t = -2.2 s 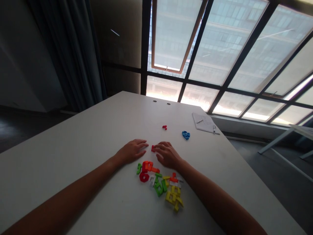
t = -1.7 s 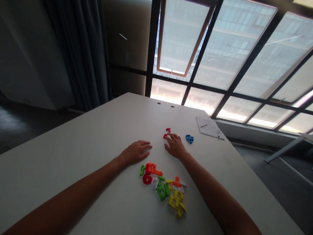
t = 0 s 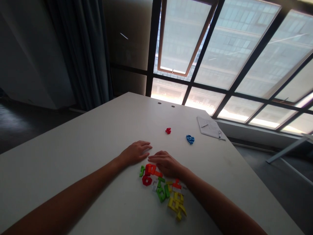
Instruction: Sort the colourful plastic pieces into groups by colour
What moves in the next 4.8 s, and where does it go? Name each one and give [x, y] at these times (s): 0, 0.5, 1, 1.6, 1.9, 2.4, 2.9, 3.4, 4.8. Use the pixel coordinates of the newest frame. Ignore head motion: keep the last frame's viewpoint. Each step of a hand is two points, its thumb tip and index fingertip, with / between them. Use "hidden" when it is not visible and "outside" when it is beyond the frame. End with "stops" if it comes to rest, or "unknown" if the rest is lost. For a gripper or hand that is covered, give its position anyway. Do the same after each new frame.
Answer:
angular red plastic piece: [147, 169] [147, 169] [151, 162] [166, 141] [167, 139] [165, 132] stops
red plastic number six: [147, 180] [147, 180] [147, 180] [147, 180] [147, 180] [147, 180] [147, 180] [147, 180] [152, 166]
right hand: [156, 164]/[148, 162] [158, 167]/[150, 170] [162, 160]/[150, 159] [170, 147]/[167, 141] [169, 147]/[168, 140] [166, 141]/[165, 134] [167, 142]/[165, 137] [157, 167]/[151, 167] [157, 168]/[154, 165]

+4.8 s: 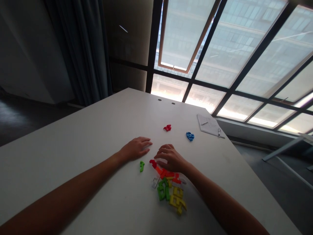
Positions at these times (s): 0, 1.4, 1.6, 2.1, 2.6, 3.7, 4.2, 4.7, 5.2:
red plastic number six: [153, 162] [173, 137] [174, 137] [173, 131] [173, 128] stops
orange plastic bar piece: [169, 174] [169, 174] [169, 174] [169, 174] [169, 174] [169, 174] [174, 175] [182, 150] [181, 142]
right hand: [157, 163]/[154, 161] [177, 141]/[172, 142] [178, 141]/[174, 138] [174, 137]/[175, 134] [174, 129]/[176, 130] [177, 153]/[173, 148] [171, 174]/[168, 172] [182, 150]/[182, 151] [180, 149]/[180, 141]

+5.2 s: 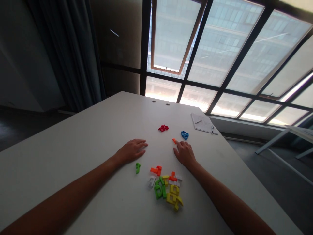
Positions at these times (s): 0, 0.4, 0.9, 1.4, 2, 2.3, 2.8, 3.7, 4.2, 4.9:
orange plastic bar piece: [175, 141] [175, 131] [173, 130] [173, 132] [173, 132] [173, 132] stops
small orange plastic piece: [159, 170] [159, 170] [159, 170] [159, 170] [159, 170] [159, 170] [159, 170] [160, 169] [171, 140] [172, 134]
right hand: [175, 148]/[175, 140] [172, 135]/[176, 129] [172, 135]/[176, 128] [173, 135]/[175, 131] [174, 136]/[175, 130] [174, 136]/[175, 131] [173, 134]/[176, 127] [163, 170]/[159, 167] [172, 141]/[173, 141] [172, 140]/[173, 134]

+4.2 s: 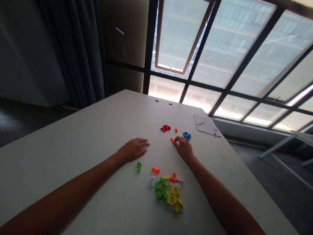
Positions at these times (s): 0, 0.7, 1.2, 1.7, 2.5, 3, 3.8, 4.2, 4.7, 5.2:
small orange plastic piece: [173, 140] [174, 135] [176, 131] [176, 131] [176, 131] [176, 131] hidden hidden hidden hidden
chunky orange plastic piece: [156, 170] [156, 170] [156, 170] [156, 170] [165, 150] [175, 140] [175, 132] stops
right hand: [174, 142]/[175, 141] [174, 141]/[175, 134] [173, 137]/[176, 130] [168, 148]/[163, 148] [167, 151]/[165, 151] [177, 143]/[175, 138] [172, 139]/[174, 132] [173, 138]/[174, 130] [171, 159]/[168, 156] [176, 172]/[173, 172]

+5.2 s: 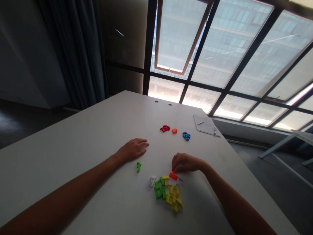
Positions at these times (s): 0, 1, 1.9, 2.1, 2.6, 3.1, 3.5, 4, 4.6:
orange T-shaped plastic piece: [173, 175] [177, 144] [177, 135] stops
white plastic number piece: [173, 182] [173, 182] [173, 182] [173, 182] [178, 157] [189, 148] stops
white plastic bar piece: [179, 179] [179, 179] [179, 179] [179, 179] [179, 179] [179, 179] [175, 183] [186, 159] [187, 151]
right hand: [175, 171]/[173, 172] [179, 146]/[178, 146] [178, 140]/[177, 134] [177, 146]/[174, 145] [184, 161]/[180, 158] [193, 155]/[190, 147] [176, 185]/[172, 187] [188, 159]/[186, 160] [188, 154]/[186, 148]

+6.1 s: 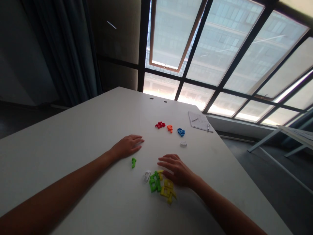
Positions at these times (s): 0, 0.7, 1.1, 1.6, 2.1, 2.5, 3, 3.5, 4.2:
white plastic number four: [147, 176] [157, 163] [181, 149] [182, 147] stops
small yellow plastic piece: [160, 174] [160, 174] [160, 174] [160, 174] [162, 172] [168, 149] [169, 138] stops
right hand: [164, 172]/[158, 165] [160, 177]/[156, 165] [182, 152]/[180, 149] [183, 152]/[179, 149] [166, 181]/[162, 179] [169, 161]/[168, 150] [168, 147]/[168, 138] [169, 177]/[164, 173] [171, 190]/[165, 182]

